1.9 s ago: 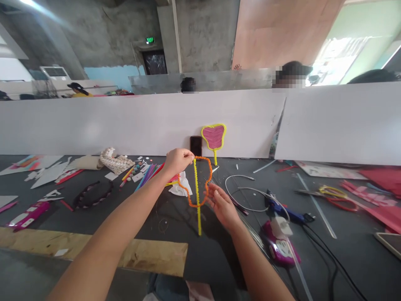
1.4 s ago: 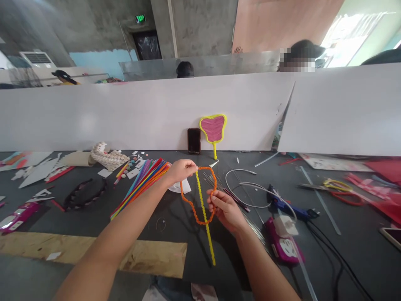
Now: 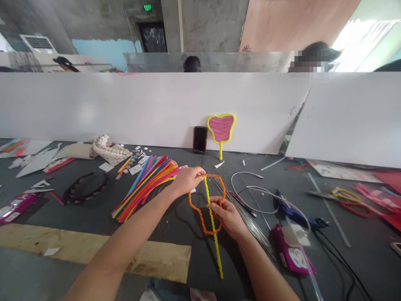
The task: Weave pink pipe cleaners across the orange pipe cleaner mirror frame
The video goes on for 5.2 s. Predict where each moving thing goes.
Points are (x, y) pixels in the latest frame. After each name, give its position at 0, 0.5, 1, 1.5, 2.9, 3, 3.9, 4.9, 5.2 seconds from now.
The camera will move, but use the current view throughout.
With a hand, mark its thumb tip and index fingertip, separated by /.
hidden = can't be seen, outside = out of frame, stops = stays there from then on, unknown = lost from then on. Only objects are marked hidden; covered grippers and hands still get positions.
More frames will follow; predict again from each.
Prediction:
orange pipe cleaner mirror frame with yellow handle: (211, 211) (201, 181) (196, 171) (244, 126) (285, 125) (257, 132) (203, 189) (203, 205) (203, 205)
left hand: (204, 176)/(206, 175) (184, 157)/(188, 156) (175, 145)/(179, 142) (178, 179)/(178, 164) (181, 189)/(181, 175) (209, 195)/(211, 181) (207, 221)/(205, 228) (142, 226)/(131, 210) (144, 227)/(132, 211)
right hand: (211, 203)/(209, 200) (210, 208)/(205, 199) (209, 206)/(205, 204) (237, 170)/(234, 170) (256, 178)/(253, 179) (240, 185)/(237, 185) (219, 228)/(215, 227) (228, 261)/(221, 246) (229, 262)/(221, 249)

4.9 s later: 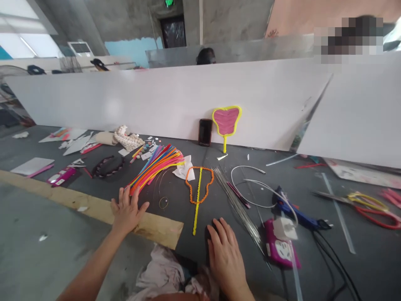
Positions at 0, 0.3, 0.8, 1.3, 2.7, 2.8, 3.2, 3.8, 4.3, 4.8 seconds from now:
orange pipe cleaner mirror frame with yellow handle: (199, 191) (199, 191) (199, 191) (199, 191) (200, 171) (198, 170) (198, 172) (195, 173) stops
left hand: (144, 201)/(137, 188) (146, 203)/(138, 189) (146, 203)/(136, 188) (148, 202)/(144, 187) (194, 190)/(194, 191) (193, 190)/(193, 191) (190, 184)/(190, 184) stops
right hand: (212, 240)/(207, 227) (213, 241)/(207, 229) (212, 239)/(208, 233) (215, 219)/(214, 215) (193, 181)/(194, 185) (192, 182)/(194, 186) (192, 183)/(193, 183) (198, 179)/(194, 183) (198, 179)/(194, 184) (199, 178)/(195, 181)

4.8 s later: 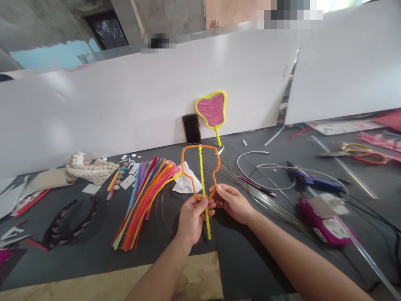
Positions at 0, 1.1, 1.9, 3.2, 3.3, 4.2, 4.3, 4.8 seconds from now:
orange pipe cleaner mirror frame with yellow handle: (202, 180) (204, 181) (200, 181) (201, 182) (201, 182) (207, 183) (207, 183) (210, 187)
right hand: (217, 187)/(212, 192) (218, 184)/(215, 192) (212, 192)/(211, 199) (215, 188)/(215, 194) (215, 188)/(215, 195) (221, 181)/(220, 188) stops

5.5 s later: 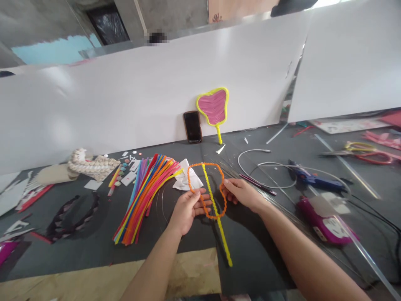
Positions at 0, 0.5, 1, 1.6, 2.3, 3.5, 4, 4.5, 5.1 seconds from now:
orange pipe cleaner mirror frame with yellow handle: (212, 198) (216, 206) (215, 201) (216, 207) (216, 207) (216, 207) (216, 207) (216, 207) (216, 226)
crumpled white tissue: (187, 176) (187, 176) (187, 176) (187, 176) (187, 176) (170, 162) (122, 164) (137, 172) (137, 172)
left hand: (200, 190)/(204, 192) (234, 241)/(232, 208) (238, 256)/(232, 210) (198, 193)/(198, 181) (184, 193)/(189, 181) (155, 160)/(157, 155) (110, 169)/(110, 159) (193, 186)/(191, 177) (202, 191)/(202, 180)
right hand: (221, 181)/(222, 192) (232, 185)/(228, 186) (226, 188)/(225, 191) (243, 188)/(240, 182) (248, 178)/(246, 177) (233, 188)/(228, 189) (240, 182)/(234, 180) (231, 180)/(229, 178) (222, 185)/(218, 175)

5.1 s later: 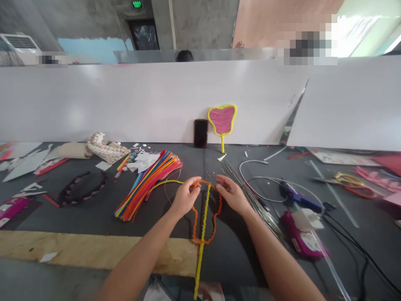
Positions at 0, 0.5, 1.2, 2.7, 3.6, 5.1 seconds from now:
orange pipe cleaner mirror frame with yellow handle: (205, 221) (203, 230) (204, 240) (202, 219) (201, 232) (211, 190)
left hand: (199, 187)/(201, 178) (203, 192)/(206, 184) (203, 195)/(208, 198) (189, 182)/(191, 179) (200, 191)/(203, 191) (217, 205)/(213, 204)
right hand: (218, 185)/(216, 177) (214, 191)/(209, 191) (210, 197)/(209, 196) (212, 187)/(208, 188) (207, 191)/(209, 199) (227, 177)/(221, 177)

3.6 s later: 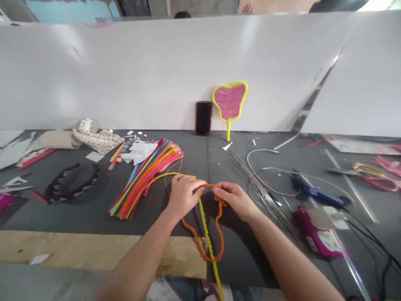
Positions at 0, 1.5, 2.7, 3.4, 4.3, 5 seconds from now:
orange pipe cleaner mirror frame with yellow handle: (206, 230) (216, 185) (211, 185) (212, 187) (210, 180) (222, 194)
left hand: (204, 186)/(208, 186) (226, 204)/(220, 201) (223, 198)/(216, 197) (225, 201)/(217, 198) (219, 191)/(214, 194) (230, 209)/(221, 213)
right hand: (213, 188)/(215, 196) (238, 172)/(230, 171) (232, 173)/(230, 172) (235, 177)/(224, 178) (223, 181)/(224, 190) (243, 168)/(240, 174)

